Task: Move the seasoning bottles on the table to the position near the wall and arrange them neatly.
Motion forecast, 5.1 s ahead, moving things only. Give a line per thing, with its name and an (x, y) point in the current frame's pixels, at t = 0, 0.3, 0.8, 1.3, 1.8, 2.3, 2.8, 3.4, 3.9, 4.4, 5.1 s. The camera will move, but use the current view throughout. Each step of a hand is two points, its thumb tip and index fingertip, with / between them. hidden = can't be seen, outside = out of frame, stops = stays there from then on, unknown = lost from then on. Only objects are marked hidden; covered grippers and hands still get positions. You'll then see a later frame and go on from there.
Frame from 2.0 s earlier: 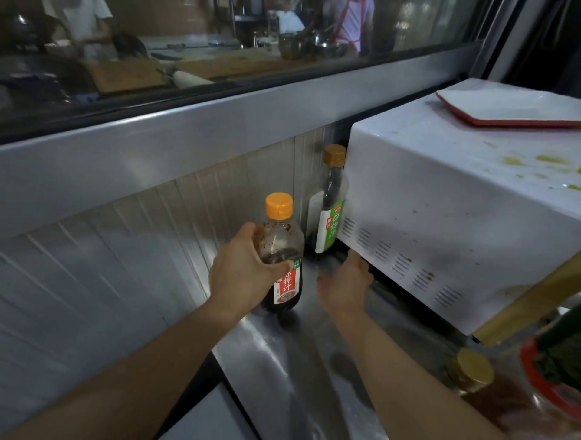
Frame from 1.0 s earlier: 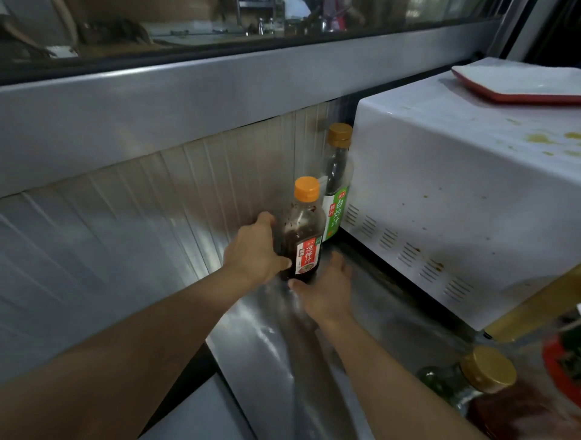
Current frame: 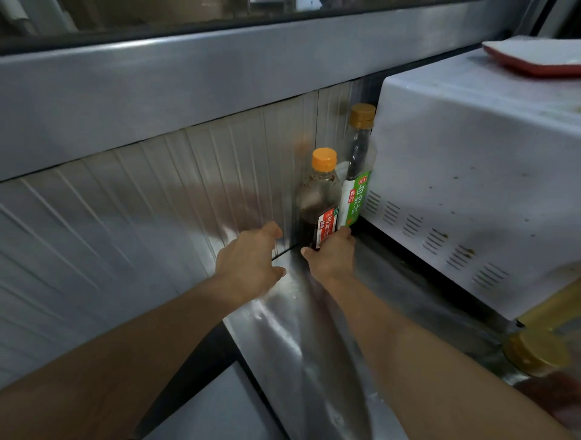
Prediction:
small green bottle with gold cap: (513, 361) (513, 361) (513, 361) (513, 361) (513, 361) (495, 388) (471, 367) (302, 266) (288, 236) (291, 226) (293, 232)
large ketchup squeeze bottle: (556, 399) (556, 399) (556, 399) (556, 399) (556, 399) outside outside (459, 244) (421, 224) (420, 219) (367, 225)
left hand: (285, 265)/(279, 229) (272, 287)/(268, 241) (286, 338)/(274, 258) outside/(426, 373) (494, 425)/(440, 337) (498, 368)/(480, 360) (473, 341)/(445, 337) (311, 245)/(289, 246) (295, 217)/(276, 216) (295, 208)/(274, 207) (245, 278)/(231, 243)
right hand: (304, 249)/(339, 229) (317, 267)/(341, 237) (354, 284)/(396, 205) outside outside outside outside (432, 257)/(498, 221) (388, 233)/(449, 205) (387, 232)/(439, 201) (327, 239)/(389, 200)

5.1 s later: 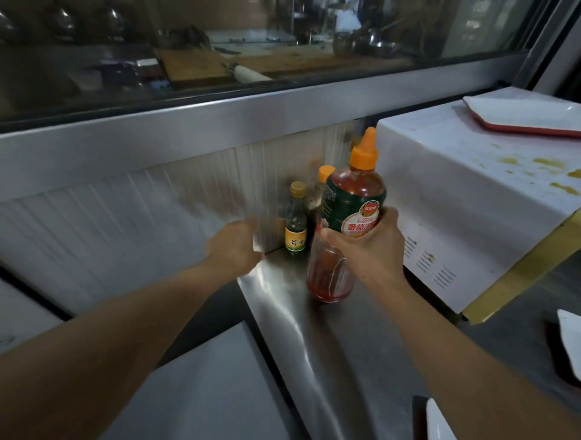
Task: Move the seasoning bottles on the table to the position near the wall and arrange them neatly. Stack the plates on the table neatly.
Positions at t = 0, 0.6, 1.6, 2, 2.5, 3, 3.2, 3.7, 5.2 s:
large ketchup squeeze bottle: (346, 222) (266, 226) (275, 212) (270, 223) stops
white rectangular plate with red underside: (571, 343) (571, 343) (571, 343) (571, 343) (571, 343) (571, 343) (571, 343) (571, 343) (497, 361)
left hand: (260, 252)/(254, 227) (221, 277)/(221, 255) (227, 287)/(227, 264) (245, 284)/(250, 259) (340, 370)/(337, 322) outside outside outside (580, 413)/(571, 406)
right hand: (318, 228)/(364, 208) (247, 231)/(286, 208) (260, 267)/(292, 242) (282, 288)/(305, 244) (395, 401)/(430, 324) outside outside outside outside

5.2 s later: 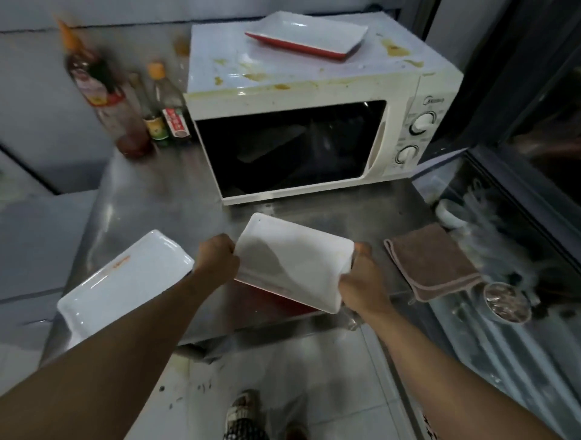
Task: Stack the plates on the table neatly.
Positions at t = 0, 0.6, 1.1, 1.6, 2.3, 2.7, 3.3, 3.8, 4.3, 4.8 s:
white rectangular plate with red underside: (293, 262) (161, 265) (152, 276) (150, 284) (158, 276) stops
white rectangular plate with red underside: (307, 35) (307, 35) (307, 35) (307, 35) (307, 35) (307, 35) (307, 35) (316, 42) (304, 45) (242, 28)
left hand: (229, 255)/(229, 252) (79, 314)/(66, 317) (84, 333)/(83, 339) (90, 338)/(84, 339) (88, 295)/(58, 278) (115, 200)/(92, 169) (249, 59)/(228, 39) (268, 29)/(255, 22) (244, 39)/(242, 42) (176, 50)/(158, 43)
right hand: (339, 273)/(344, 251) (210, 241)/(203, 231) (185, 234)/(179, 231) (184, 240)/(177, 238) (165, 238)/(168, 202) (198, 173)/(201, 131) (346, 41)/(370, 15) (355, 40)/(369, 25) (354, 41)/(358, 17) (304, 12)/outside

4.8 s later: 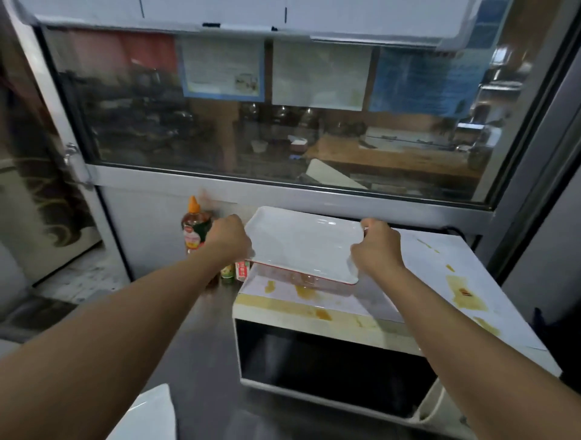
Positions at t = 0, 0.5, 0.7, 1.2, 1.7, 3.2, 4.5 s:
white rectangular plate with red underside: outside outside outside outside outside outside (185, 325)
white rectangular plate with red underside: (148, 416) (148, 416) (148, 416) (148, 416) (148, 416) (147, 439) (190, 327)
white rectangular plate with red underside: (303, 244) (139, 305) (86, 354) (77, 426) outside (129, 396) (195, 300)
left hand: (245, 249)/(235, 239) (35, 339)/(33, 316) outside outside outside (53, 426)/(47, 436) (161, 297)/(159, 299)
right hand: (362, 248)/(357, 235) (216, 291)/(213, 274) (167, 329)/(168, 310) (148, 386)/(145, 375) (174, 403)/(169, 389) (189, 368)/(191, 363) (225, 306)/(233, 302)

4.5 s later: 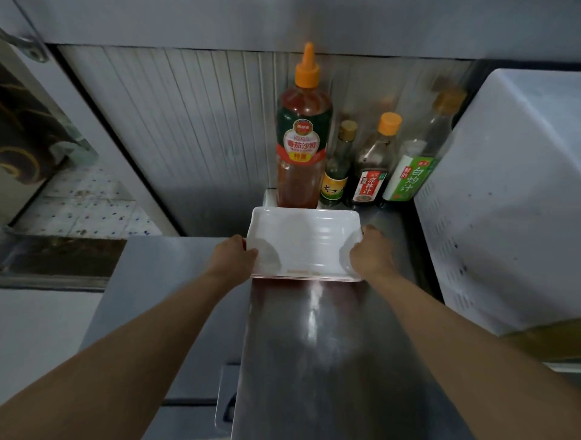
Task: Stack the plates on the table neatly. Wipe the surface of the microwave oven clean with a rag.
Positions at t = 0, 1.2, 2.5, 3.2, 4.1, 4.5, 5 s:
left hand: (251, 246)/(244, 247) (287, 320)/(271, 288) outside outside outside outside unknown
right hand: (359, 245)/(362, 236) (390, 327)/(386, 277) outside outside outside outside unknown

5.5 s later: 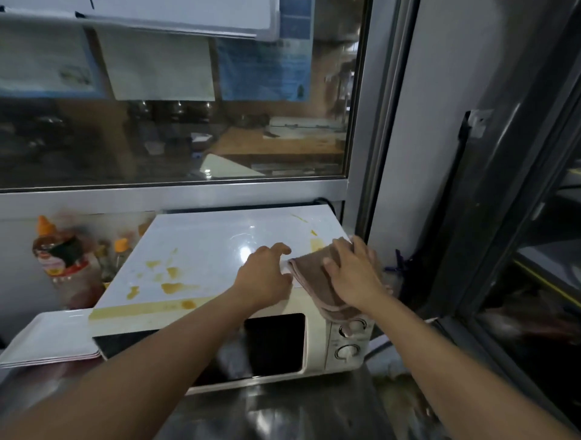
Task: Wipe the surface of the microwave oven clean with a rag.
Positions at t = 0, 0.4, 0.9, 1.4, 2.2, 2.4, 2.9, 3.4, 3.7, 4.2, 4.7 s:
brown rag: (327, 281) (324, 262) (317, 246) (319, 245) (282, 242) (288, 223) (227, 247) (201, 233) (186, 233) (133, 262) (124, 283)
left hand: (288, 270)/(287, 244) (264, 251)/(269, 243) (264, 252)/(267, 242) (250, 232)/(252, 224) (227, 236)/(227, 222) (219, 237)/(217, 225) (183, 242)/(189, 229) (160, 246)/(168, 233) (129, 256)/(140, 241) (101, 267)/(113, 250) (79, 294)/(94, 274)
right hand: (324, 260)/(332, 241) (309, 250)/(310, 233) (302, 243)/(297, 225) (308, 238)/(306, 221) (270, 243)/(262, 224) (271, 221)/(269, 207) (217, 257)/(204, 238) (191, 246)/(183, 227) (181, 231)/(169, 217) (129, 272)/(115, 257) (117, 290)/(114, 267)

